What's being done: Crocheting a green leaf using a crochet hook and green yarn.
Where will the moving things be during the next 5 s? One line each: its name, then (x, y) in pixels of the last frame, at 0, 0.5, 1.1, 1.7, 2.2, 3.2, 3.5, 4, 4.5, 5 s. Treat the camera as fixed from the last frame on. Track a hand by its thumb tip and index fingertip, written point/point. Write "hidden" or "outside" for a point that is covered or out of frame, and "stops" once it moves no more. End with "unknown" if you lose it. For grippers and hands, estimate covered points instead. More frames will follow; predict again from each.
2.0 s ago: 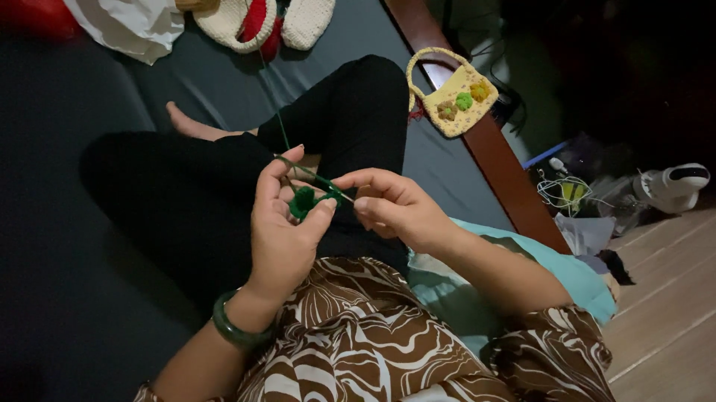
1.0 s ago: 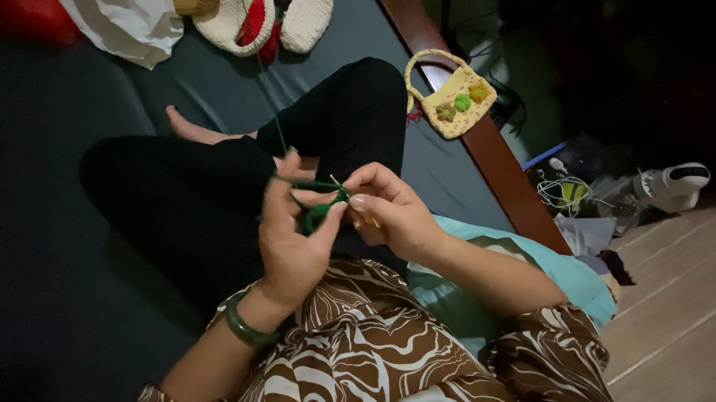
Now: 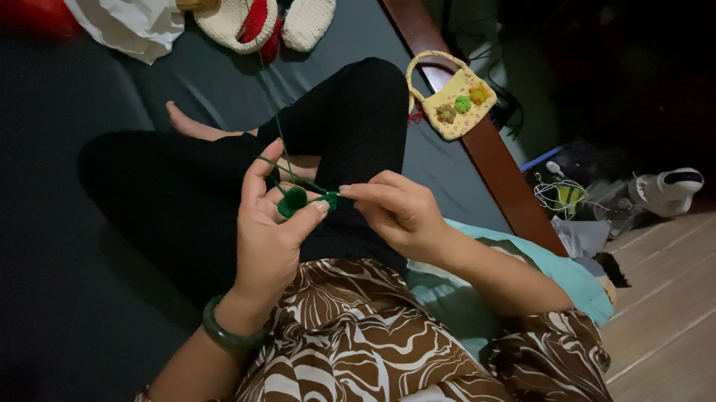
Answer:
green crocheted leaf with yarn: (304, 201) (304, 198) (312, 207) (316, 215) (309, 211) (310, 204) (311, 206) (308, 206) (314, 208) (315, 207)
left hand: (324, 203)/(277, 144) (321, 203)/(282, 145) (332, 209)/(285, 147) (333, 212)/(281, 150) (324, 208)/(270, 149) (326, 209)/(299, 154) (329, 206)/(307, 158) (329, 209)/(305, 152) (328, 209)/(303, 158) (329, 210)/(304, 161)
right hand: (360, 198)/(342, 186) (366, 207)/(346, 200) (360, 203)/(345, 195) (363, 204)/(345, 186) (362, 199)/(348, 185) (362, 207)/(343, 192) (361, 207)/(346, 184) (360, 208)/(341, 187) stops

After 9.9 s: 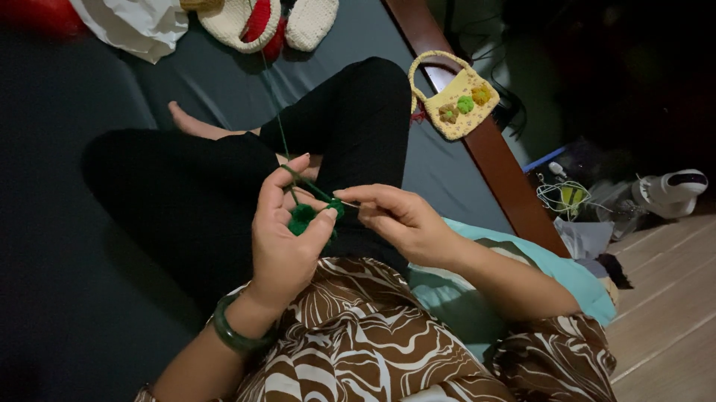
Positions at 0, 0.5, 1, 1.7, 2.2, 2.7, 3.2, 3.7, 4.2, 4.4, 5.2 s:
left hand: (332, 211)/(306, 160) (331, 212)/(307, 159) (329, 213)/(304, 161) (323, 215)/(302, 164) (329, 216)/(306, 165) (334, 209)/(288, 150) (339, 208)/(304, 156) (339, 209)/(320, 168) (331, 208)/(311, 164) (328, 211)/(307, 164) (325, 214)/(314, 172)
right hand: (367, 215)/(340, 197) (369, 215)/(335, 196) (367, 215)/(338, 197) (373, 220)/(338, 202) (370, 219)/(338, 200) (368, 208)/(341, 187) (368, 205)/(345, 181) (368, 204)/(348, 181) (371, 210)/(345, 196) (373, 213)/(344, 203) (376, 213)/(346, 207)

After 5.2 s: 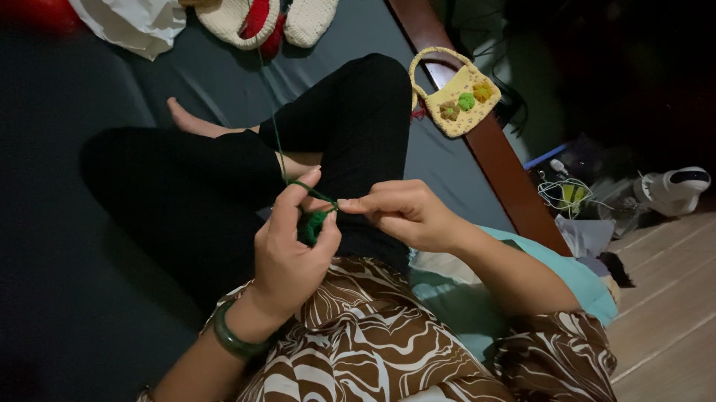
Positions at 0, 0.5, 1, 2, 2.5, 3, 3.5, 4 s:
green crocheted leaf with yarn: (313, 224) (316, 223) (328, 222) (318, 214) (311, 202) (305, 204) (302, 204) (313, 203)
yellow-handled crochet hook: (356, 208) (357, 206) (355, 202) (351, 195) (346, 190) (348, 194) (347, 199) (356, 202)
left hand: (325, 212)/(313, 170) (323, 209)/(318, 167) (327, 197)/(335, 172) (328, 194)/(318, 171) (330, 199)/(285, 146) (326, 200)/(280, 146) (316, 203)/(279, 147) (329, 205)/(297, 150)
right hand: (376, 212)/(345, 206) (373, 210)/(344, 203) (365, 207)/(336, 200) (360, 201)/(340, 191) (363, 201)/(341, 185) (366, 198)/(340, 182) (363, 208)/(334, 192) (361, 201)/(337, 183)

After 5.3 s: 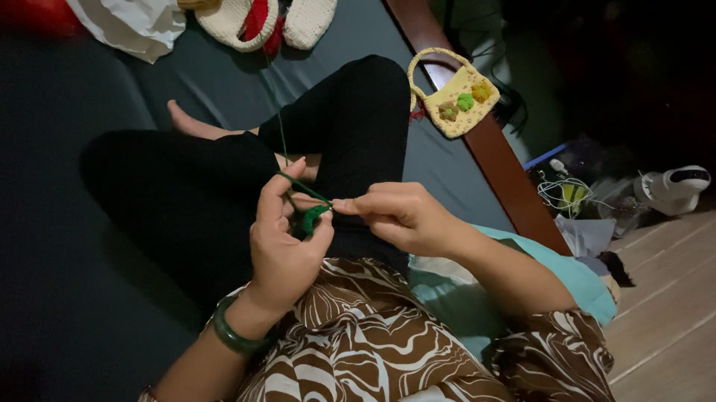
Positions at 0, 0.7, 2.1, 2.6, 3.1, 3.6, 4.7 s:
green crocheted leaf with yarn: (311, 218) (322, 217) (307, 191) (302, 197) (313, 199) (312, 200) (313, 206)
yellow-handled crochet hook: (351, 208) (343, 199) (337, 183) (338, 194) (351, 200) (351, 202) (348, 206)
left hand: (325, 214)/(301, 161) (321, 202)/(315, 167) (326, 191)/(268, 136) (318, 203)/(265, 144) (330, 203)/(288, 144) (326, 207)/(291, 150) (321, 214)/(285, 154)
right hand: (369, 209)/(336, 205) (359, 214)/(337, 204) (351, 196)/(332, 178) (362, 200)/(331, 184) (360, 201)/(333, 182) (361, 202)/(333, 187) (368, 210)/(340, 207)

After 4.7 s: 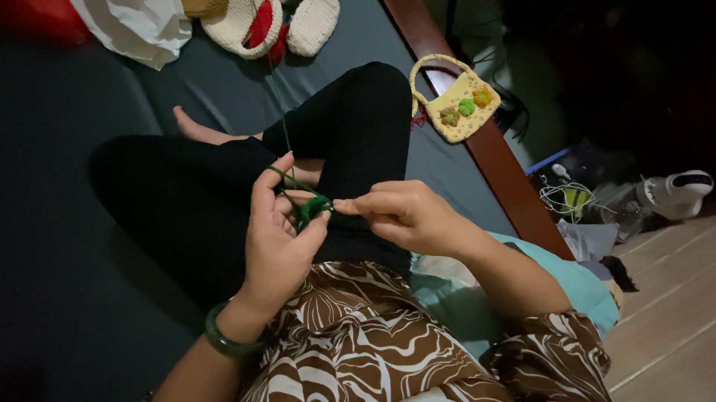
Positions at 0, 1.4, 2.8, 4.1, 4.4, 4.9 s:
green crocheted leaf with yarn: (314, 208) (323, 207) (306, 197) (319, 204) (326, 181) (324, 174)
yellow-handled crochet hook: (349, 208) (359, 202) (340, 199) (359, 204) (367, 188) (365, 185)
left hand: (323, 216)/(287, 157) (326, 208)/(294, 156) (318, 204)/(265, 147) (332, 215)/(298, 160) (335, 216)/(313, 180) (255, 222)/(253, 222)
right hand: (368, 212)/(341, 209) (366, 211)/(350, 206) (366, 205)/(339, 191) (362, 202)/(336, 191) (370, 183)/(344, 167) (368, 180)/(343, 165)

